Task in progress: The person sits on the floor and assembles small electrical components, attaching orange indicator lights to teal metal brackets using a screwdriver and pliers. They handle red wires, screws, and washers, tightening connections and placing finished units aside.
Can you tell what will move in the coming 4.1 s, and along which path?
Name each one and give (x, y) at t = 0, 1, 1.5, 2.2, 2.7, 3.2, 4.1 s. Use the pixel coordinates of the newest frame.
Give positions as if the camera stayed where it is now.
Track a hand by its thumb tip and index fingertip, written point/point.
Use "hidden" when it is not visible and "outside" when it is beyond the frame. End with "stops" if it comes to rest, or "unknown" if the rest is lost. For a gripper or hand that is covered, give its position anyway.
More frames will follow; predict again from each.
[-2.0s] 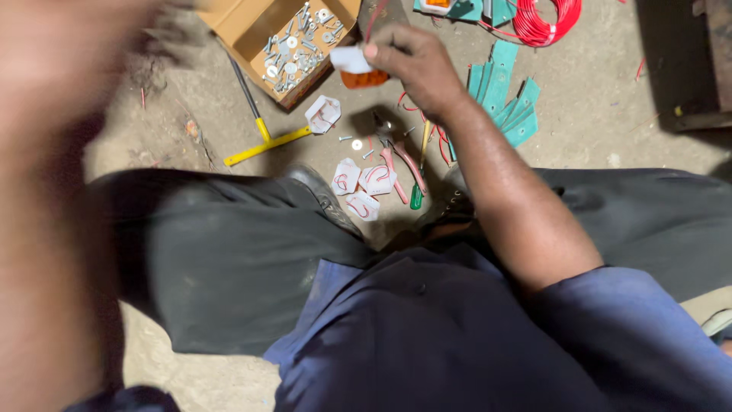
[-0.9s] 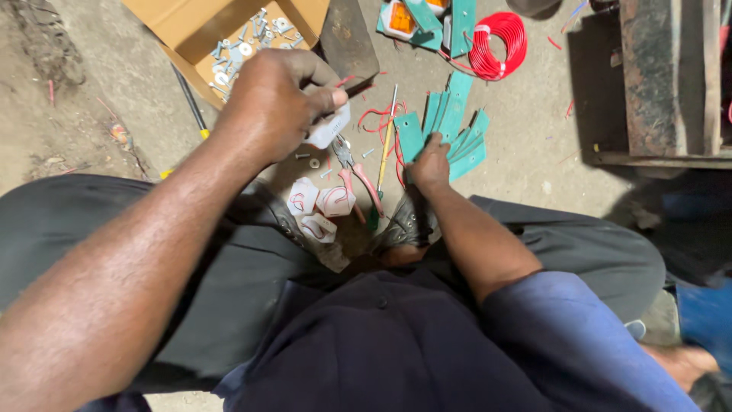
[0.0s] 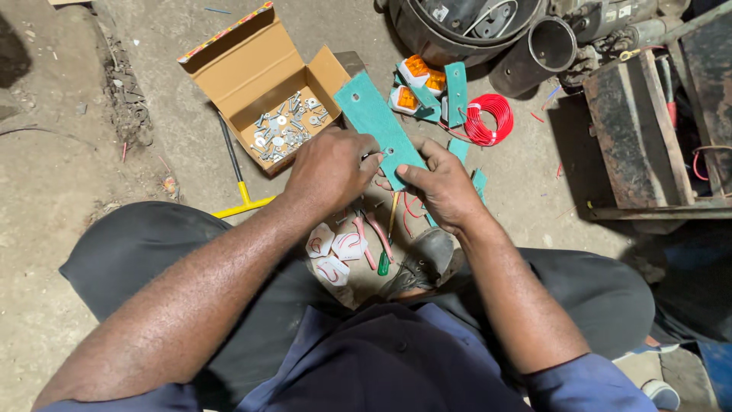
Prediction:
orange indicator light with white base: hidden hidden hidden (400, 184) (389, 152) (372, 150) (382, 153)
teal bracket strip: (379, 128) (358, 114) (374, 151) (408, 167) (389, 159) (371, 156) (381, 158)
left hand: (379, 160)/(372, 153) (367, 148)/(360, 144) (373, 165)/(378, 122) (399, 197)/(396, 156) (400, 175)/(392, 136) (374, 157)/(377, 132) (389, 162)/(388, 123)
right hand: (399, 171)/(392, 141) (379, 175)/(382, 128) (404, 170)/(386, 151) (444, 123)/(443, 114) (429, 125)/(424, 116) (398, 158)/(398, 142) (387, 200)/(396, 128)

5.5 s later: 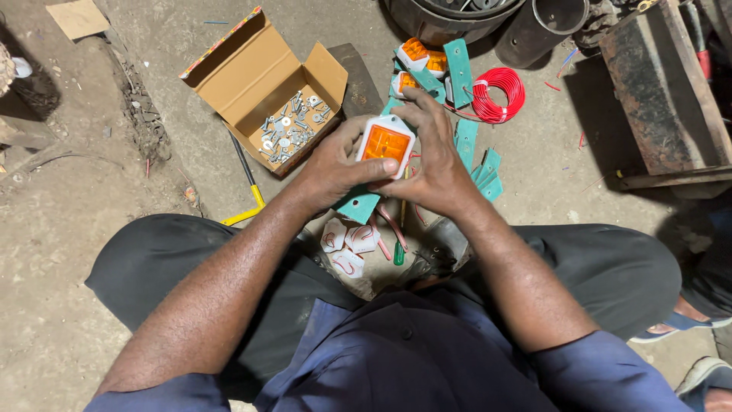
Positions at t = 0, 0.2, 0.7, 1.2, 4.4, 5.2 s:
orange indicator light with white base: (385, 147) (389, 142) (392, 139) (391, 138) outside outside
teal bracket strip: (374, 167) (379, 162) (379, 166) (376, 169) (146, 1) outside
left hand: (391, 166)/(388, 124) (395, 164)/(387, 121) (394, 158)/(389, 119) (396, 154)/(394, 115) outside outside
right hand: (374, 188)/(398, 108) (374, 175)/(408, 108) (382, 170)/(409, 101) (381, 171)/(410, 101) (293, 127)/(296, 122) (289, 119)/(299, 115)

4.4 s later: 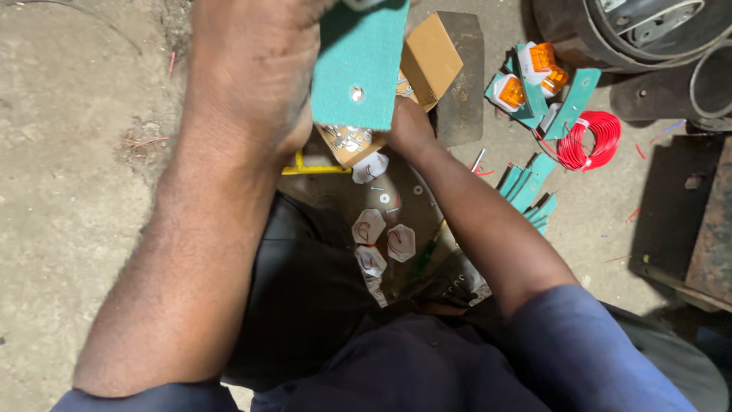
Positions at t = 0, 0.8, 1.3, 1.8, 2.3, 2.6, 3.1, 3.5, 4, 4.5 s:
orange indicator light with white base: (364, 3) outside outside (441, 16) (473, 157) (447, 184) (432, 160) (432, 156) stops
teal bracket strip: (359, 57) (389, 23) (392, 43) (412, 109) (438, 184) (433, 206) (418, 178) stops
left hand: outside outside outside (471, 44)/outside (478, 184)/(469, 151) (454, 193)/(450, 175) (435, 173)/(432, 153) (434, 164)/(427, 145) stops
right hand: (369, 121)/(372, 112) (364, 102)/(374, 97) (365, 139)/(359, 131) (497, 95)/(504, 89) (451, 202)/(445, 206) (423, 221)/(423, 222) (427, 213)/(418, 210) (461, 172)/(459, 167) (445, 173)/(462, 149) (421, 177)/(458, 138)

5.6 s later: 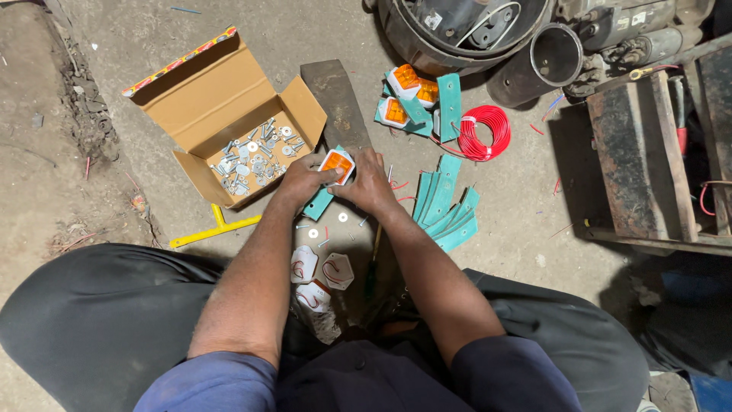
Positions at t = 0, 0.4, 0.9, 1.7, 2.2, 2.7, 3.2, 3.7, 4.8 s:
pink-handled pliers: (411, 240) (411, 240) (411, 240) (411, 240) (411, 240) (411, 240) (411, 240) (411, 240) (370, 188)
right hand: (332, 192)/(348, 149) (332, 192)/(347, 150) (331, 191)/(347, 149) (333, 192)/(346, 149) (385, 166)/(380, 159) (366, 158)/(367, 151) (350, 158)/(349, 149) (380, 175)/(385, 171) (373, 192)/(369, 187)

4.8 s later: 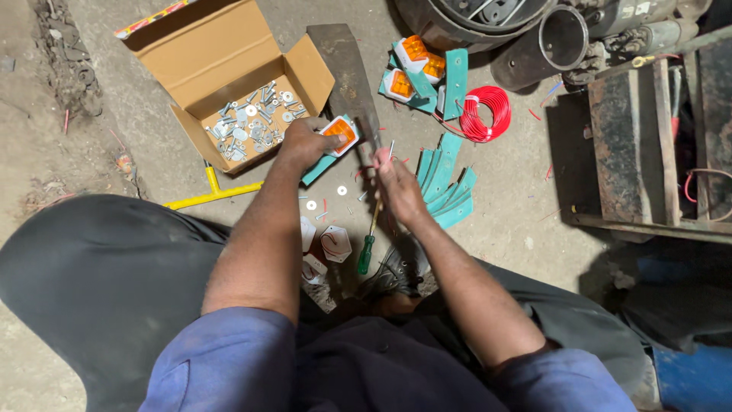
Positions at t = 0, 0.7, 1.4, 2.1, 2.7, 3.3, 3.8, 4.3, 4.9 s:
orange indicator light with white base: (339, 135) (341, 133) (341, 133) (336, 140) (336, 136) (358, 156) (346, 148) (324, 139) (331, 140)
teal bracket strip: (327, 157) (329, 151) (329, 152) (330, 165) (355, 152) (383, 158) (372, 140) (340, 128) (346, 128)
pink-handled pliers: (381, 154) (413, 107) (402, 124) (385, 212) (394, 214) stops
left hand: (343, 142)/(335, 132) (344, 139)/(336, 133) (344, 138)/(336, 131) (347, 160)/(326, 130) (345, 144)/(334, 126) (356, 162)/(353, 140) (344, 148)/(346, 136) (330, 144)/(311, 128) (334, 146)/(316, 130)
right hand: (381, 160)/(375, 156) (415, 126)/(401, 122) (400, 135)/(394, 124) (386, 225)/(399, 222) (389, 173)/(376, 166) (413, 154)/(404, 151) (358, 177)/(351, 179) (348, 212)/(353, 211) (346, 206)/(352, 203)

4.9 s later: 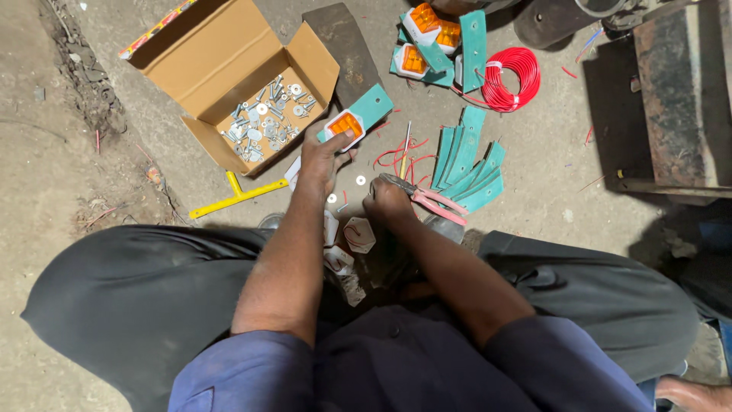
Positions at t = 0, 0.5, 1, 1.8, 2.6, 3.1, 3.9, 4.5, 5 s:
pink-handled pliers: (424, 198) (424, 198) (424, 198) (424, 198) (424, 198) (420, 187) (394, 134) (394, 120) (405, 116)
right hand: (368, 195)/(374, 191) (365, 140)/(365, 107) (362, 141)/(359, 108) (368, 110)/(370, 109) (406, 168)/(423, 160) (430, 211)/(435, 191) (387, 146)/(393, 145) (390, 137)/(396, 130) (399, 135)/(408, 133)

